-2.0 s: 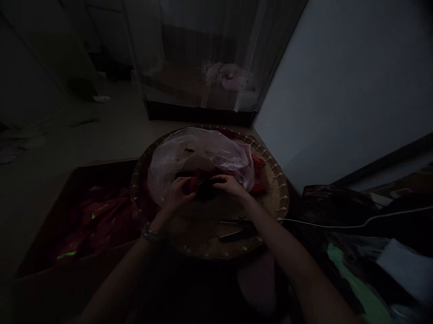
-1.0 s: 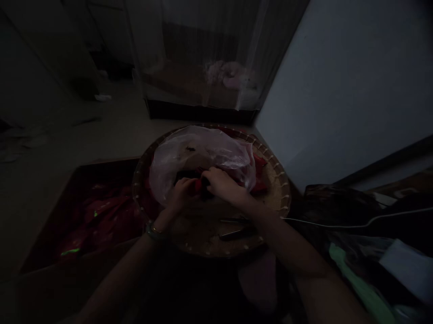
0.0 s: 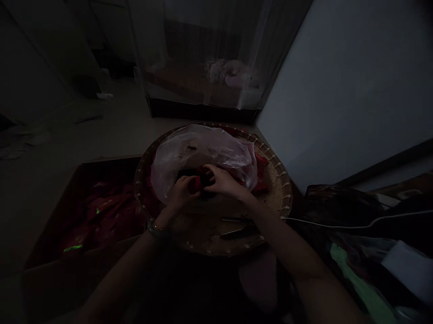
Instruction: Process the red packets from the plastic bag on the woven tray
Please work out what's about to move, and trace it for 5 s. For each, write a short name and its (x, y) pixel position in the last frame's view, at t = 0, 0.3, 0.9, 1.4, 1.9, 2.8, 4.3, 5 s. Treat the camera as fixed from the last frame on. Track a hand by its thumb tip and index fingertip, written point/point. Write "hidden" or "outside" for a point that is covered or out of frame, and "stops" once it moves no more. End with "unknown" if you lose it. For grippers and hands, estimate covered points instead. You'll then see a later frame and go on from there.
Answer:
red foil packet: (202, 183) (203, 183) (202, 183) (203, 183) (202, 184) (211, 188) (211, 200) (212, 204)
left hand: (199, 191)/(197, 178) (199, 191)/(197, 178) (200, 191)/(198, 178) (199, 191)/(197, 178) (199, 190)/(197, 177) (208, 198)/(210, 196) (214, 212)/(215, 203) (219, 210)/(218, 207)
right hand: (206, 189)/(202, 170) (209, 182)/(201, 175) (205, 188)/(199, 171) (202, 184)/(197, 173) (203, 180)/(204, 180) (215, 172)/(216, 180) (214, 197)/(215, 203) (213, 196)/(216, 195)

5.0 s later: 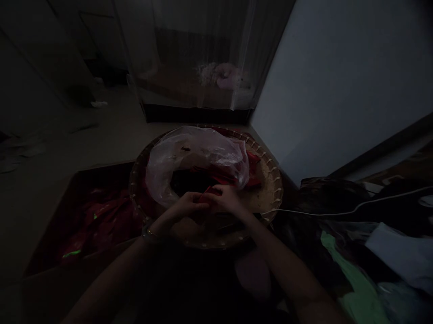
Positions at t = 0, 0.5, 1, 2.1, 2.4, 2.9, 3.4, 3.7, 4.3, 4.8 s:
red foil packet: (205, 201) (209, 207) (208, 200) (206, 197) (206, 197) (204, 195) (204, 192) (203, 190) (202, 191) (209, 201)
left hand: (211, 206)/(211, 203) (206, 223)/(212, 214) (204, 218)/(207, 211) (203, 209)/(203, 206) (203, 209)/(202, 207) (202, 207)/(203, 202) (202, 206)/(202, 202) (201, 205)/(201, 199) (203, 206)/(204, 202) (210, 214)/(212, 208)
right hand: (206, 193)/(209, 192) (208, 193)/(215, 201) (224, 191)/(219, 191) (212, 197)/(207, 196) (214, 195)/(208, 195) (214, 186)/(210, 188) (214, 180)/(209, 181) (210, 173)/(205, 173) (199, 184)/(199, 179) (204, 189)/(208, 192)

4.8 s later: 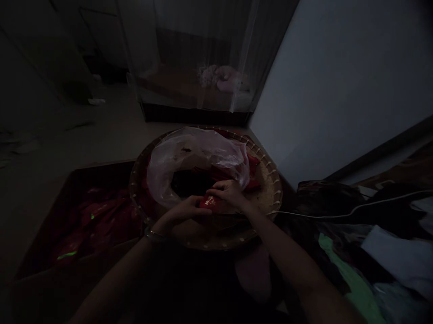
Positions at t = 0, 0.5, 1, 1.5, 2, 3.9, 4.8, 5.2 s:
red foil packet: (210, 202) (207, 197) (213, 199) (214, 205) (219, 213) (207, 200) (147, 179) hidden
black corded heat sealer: (233, 226) (233, 223) (241, 198) (242, 196) (234, 200) hidden (229, 225) (229, 225)
red foil packet: hidden hidden hidden hidden hidden hidden (221, 180) (202, 177)
left hand: (212, 215)/(214, 209) (211, 207)/(211, 204) (216, 211)/(217, 208) (220, 215)/(219, 211) (221, 229)/(222, 224) (202, 220)/(206, 214) (172, 188)/(170, 181) (183, 187)/(179, 182)
right hand: (206, 190)/(209, 194) (237, 231)/(227, 213) (238, 207)/(234, 195) (236, 207)/(234, 195) (230, 206)/(227, 200) unknown

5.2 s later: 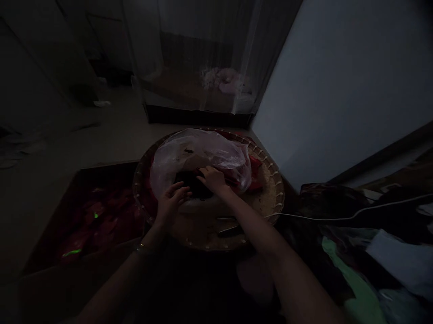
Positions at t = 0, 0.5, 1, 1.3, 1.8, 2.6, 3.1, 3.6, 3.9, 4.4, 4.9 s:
red foil packet: (205, 178) (204, 176) (201, 186) (187, 185) (196, 197) (200, 196) (202, 199) (204, 198) (201, 193) (191, 189) (190, 189)
left hand: (186, 188)/(183, 183) (188, 188)/(186, 181) (194, 193)/(193, 189) (190, 191)/(194, 190) (197, 200)/(200, 196) (197, 199)/(199, 197) (192, 193)/(197, 192) (199, 206)/(203, 190) (195, 203)/(196, 189) (189, 195)/(185, 184) (188, 194)/(184, 183)
right hand: (200, 177)/(201, 173) (216, 164)/(214, 167) (210, 184)/(204, 180) (197, 208)/(193, 204) (202, 190)/(195, 177) (207, 191)/(204, 193) (202, 202)/(197, 202) (205, 193)/(200, 200) (215, 179)/(208, 187) (203, 201)/(196, 184) (201, 194)/(196, 190)

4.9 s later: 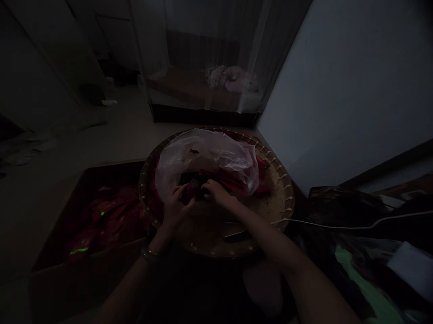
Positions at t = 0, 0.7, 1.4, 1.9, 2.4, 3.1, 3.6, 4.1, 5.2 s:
red foil packet: (195, 191) (195, 192) (203, 187) (207, 184) (207, 185) (206, 187) stops
left hand: (193, 196)/(189, 184) (193, 196)/(190, 184) (197, 195)/(195, 182) (202, 192)/(200, 179) (202, 194)/(200, 181) stops
right hand: (206, 196)/(201, 191) (208, 198)/(201, 190) (217, 185)/(213, 178) (218, 180)/(212, 172) (214, 183)/(206, 176) (212, 185)/(207, 185) (208, 185)/(203, 183) (208, 193)/(202, 172) (207, 186)/(200, 183)

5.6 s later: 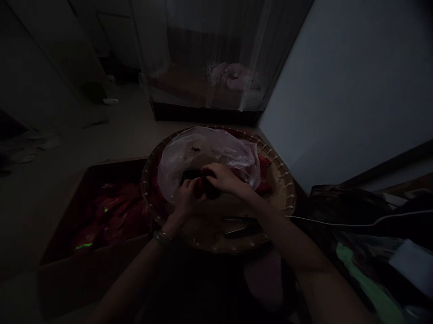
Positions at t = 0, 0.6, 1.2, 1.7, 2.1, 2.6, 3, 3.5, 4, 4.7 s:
red foil packet: (206, 185) (206, 185) (204, 185) (212, 186) (208, 188) (206, 186) (209, 185) (208, 189) (208, 186) (214, 193)
left hand: (202, 192)/(200, 178) (203, 193)/(200, 179) (204, 195)/(200, 178) (207, 197)/(207, 190) (207, 191)/(209, 190) (210, 198)/(208, 192) (209, 200)/(208, 192) (207, 190)/(207, 191) (211, 200)/(208, 194) (214, 204)/(212, 205)
right hand: (210, 178)/(201, 173) (209, 178)/(201, 173) (211, 187)/(209, 189) (212, 182)/(218, 185) (210, 188)/(211, 188) (208, 189)/(214, 192) (213, 183)/(215, 183) (211, 189)/(212, 190) (210, 185)/(207, 171) (213, 183)/(213, 187)

